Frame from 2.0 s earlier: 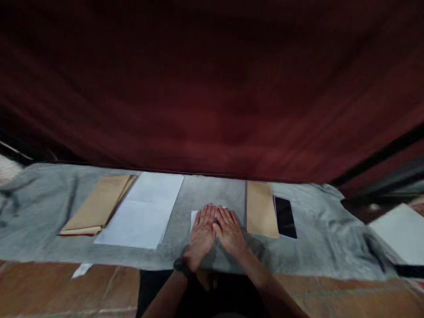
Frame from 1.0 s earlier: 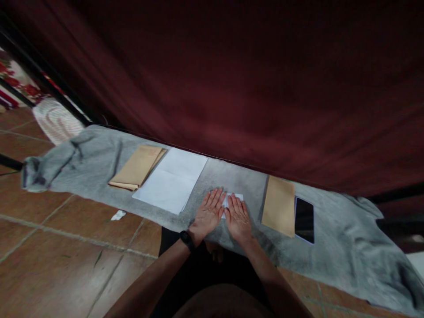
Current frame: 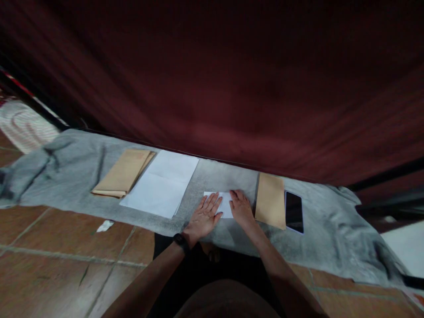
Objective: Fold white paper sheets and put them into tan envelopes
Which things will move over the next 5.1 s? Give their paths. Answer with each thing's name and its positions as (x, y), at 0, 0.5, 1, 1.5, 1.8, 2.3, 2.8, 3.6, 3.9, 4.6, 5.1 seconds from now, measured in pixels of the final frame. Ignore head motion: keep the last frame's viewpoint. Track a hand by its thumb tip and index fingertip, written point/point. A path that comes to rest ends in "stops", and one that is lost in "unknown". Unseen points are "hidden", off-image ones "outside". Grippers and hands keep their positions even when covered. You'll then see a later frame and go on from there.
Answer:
folded white paper sheet: (221, 205) (222, 203) (222, 210) (222, 211) (223, 211) (226, 212) (231, 200) (220, 206) stops
left hand: (221, 214)/(222, 199) (211, 202)/(212, 187) (210, 219)/(217, 216) (217, 220)/(222, 207) (223, 218)/(225, 204) (221, 215)/(216, 197) (210, 203)/(206, 208) (220, 190)/(221, 192) (221, 193)/(224, 186) (215, 212)/(220, 200) (222, 207)/(225, 194)
right hand: (233, 201)/(230, 192) (236, 193)/(230, 193) (243, 226)/(231, 222) (226, 217)/(224, 205) (237, 214)/(238, 201) (239, 212)/(235, 210) (250, 202)/(250, 202) (242, 222)/(247, 210) (223, 215)/(223, 201) (221, 206)/(222, 194) (227, 209)/(230, 196)

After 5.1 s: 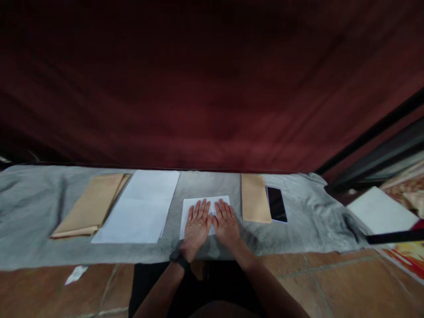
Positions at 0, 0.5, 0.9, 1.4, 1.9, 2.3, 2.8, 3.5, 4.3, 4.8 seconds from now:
left hand: (206, 218)/(207, 204) (198, 219)/(199, 205) (195, 217)/(192, 203) (196, 215)/(194, 202) (204, 229)/(207, 214) (204, 231)/(206, 215) (204, 230)/(206, 215) (192, 231)/(190, 213) (200, 221)/(203, 205) (198, 214)/(200, 200)
right hand: (212, 219)/(213, 205) (203, 214)/(202, 203) (209, 218)/(211, 204) (212, 217)/(211, 204) (211, 218)/(211, 205) (205, 231)/(208, 215) (217, 238)/(223, 220) (218, 243)/(221, 223) (207, 219)/(206, 207) (207, 212)/(210, 200)

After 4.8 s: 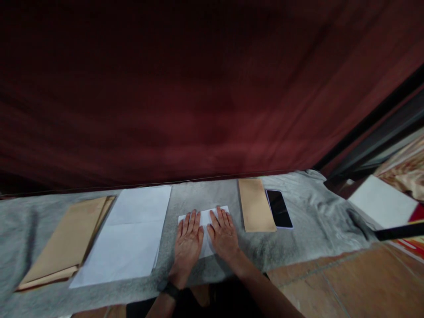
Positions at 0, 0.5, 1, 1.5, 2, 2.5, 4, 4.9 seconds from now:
folded white paper sheet: (204, 231) (202, 234) (204, 234) (199, 232) (187, 221) (208, 241) (205, 234) (204, 235)
left hand: (199, 231)/(200, 215) (192, 234)/(187, 218) (193, 233)/(188, 219) (178, 229)/(167, 218) (191, 251)/(192, 224) (174, 234)/(175, 225) (204, 249)/(199, 232) (210, 248)/(211, 230)
right hand: (209, 227)/(211, 213) (217, 227)/(224, 211) (209, 216)/(210, 207) (210, 211)/(207, 212) (189, 252)/(189, 222) (222, 227)/(220, 224) (213, 242)/(210, 226) (219, 246)/(222, 227)

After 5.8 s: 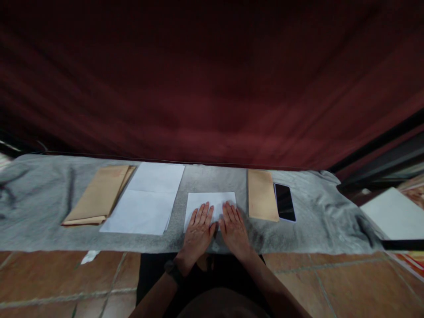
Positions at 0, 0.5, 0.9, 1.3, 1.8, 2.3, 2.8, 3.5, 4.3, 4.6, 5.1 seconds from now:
left hand: (212, 224)/(214, 209) (211, 212)/(214, 198) (210, 212)/(214, 198) (212, 214)/(212, 199) (212, 215)/(212, 201) (209, 233)/(216, 219) (209, 234)/(215, 218) (201, 233)/(199, 215) (211, 235)/(216, 219) (212, 218)/(215, 203) (194, 215)/(189, 203)
right hand: (222, 221)/(223, 207) (219, 218)/(215, 206) (215, 209)/(214, 197) (216, 210)/(215, 198) (220, 216)/(223, 202) (221, 217)/(223, 202) (215, 239)/(218, 219) (228, 242)/(232, 223) (218, 238)/(218, 222) stops

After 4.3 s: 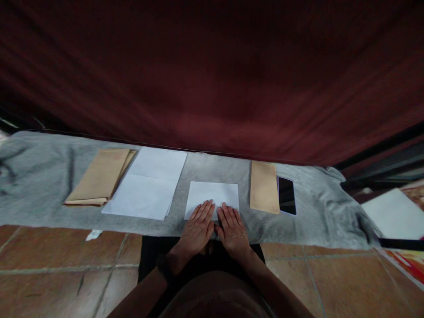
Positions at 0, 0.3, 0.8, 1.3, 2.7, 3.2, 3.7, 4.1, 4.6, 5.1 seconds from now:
folded white paper sheet: (213, 201) (214, 200) (214, 200) (212, 203) (216, 211) (215, 200) stops
left hand: (211, 222)/(217, 208) (213, 206)/(217, 192) (196, 203)/(191, 190) (193, 208)/(190, 208) (195, 233)/(208, 217) (200, 208)/(201, 209) (200, 199)/(200, 201) (200, 199)/(200, 192) (199, 202)/(204, 192) (208, 205)/(218, 195)
right hand: (219, 226)/(219, 210) (218, 226)/(219, 210) (218, 226)/(219, 209) (219, 223)/(216, 207) (236, 229)/(225, 220) (232, 212)/(232, 205) (230, 202)/(233, 191) (229, 200)/(231, 189) (222, 204)/(224, 191) (222, 204)/(224, 191)

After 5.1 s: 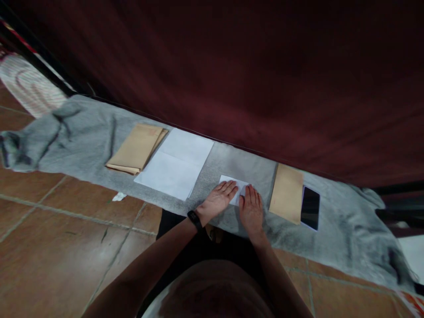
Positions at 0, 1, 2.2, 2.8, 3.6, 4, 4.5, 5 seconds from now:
folded white paper sheet: (235, 193) (234, 193) (237, 192) (238, 193) (239, 183) (235, 196) stops
left hand: (228, 196)/(238, 190) (232, 199)/(238, 185) (235, 200)/(236, 183) (235, 202)/(234, 179) (223, 183)/(233, 180) (222, 193)/(234, 191) (239, 204)/(243, 190) (236, 199)/(240, 186)
right hand: (243, 199)/(246, 187) (237, 196)/(243, 184) (244, 193)/(245, 182) (247, 191)/(245, 184) (256, 192)/(251, 191) (248, 211)/(240, 206) (247, 210)/(240, 203) (238, 199)/(240, 186)

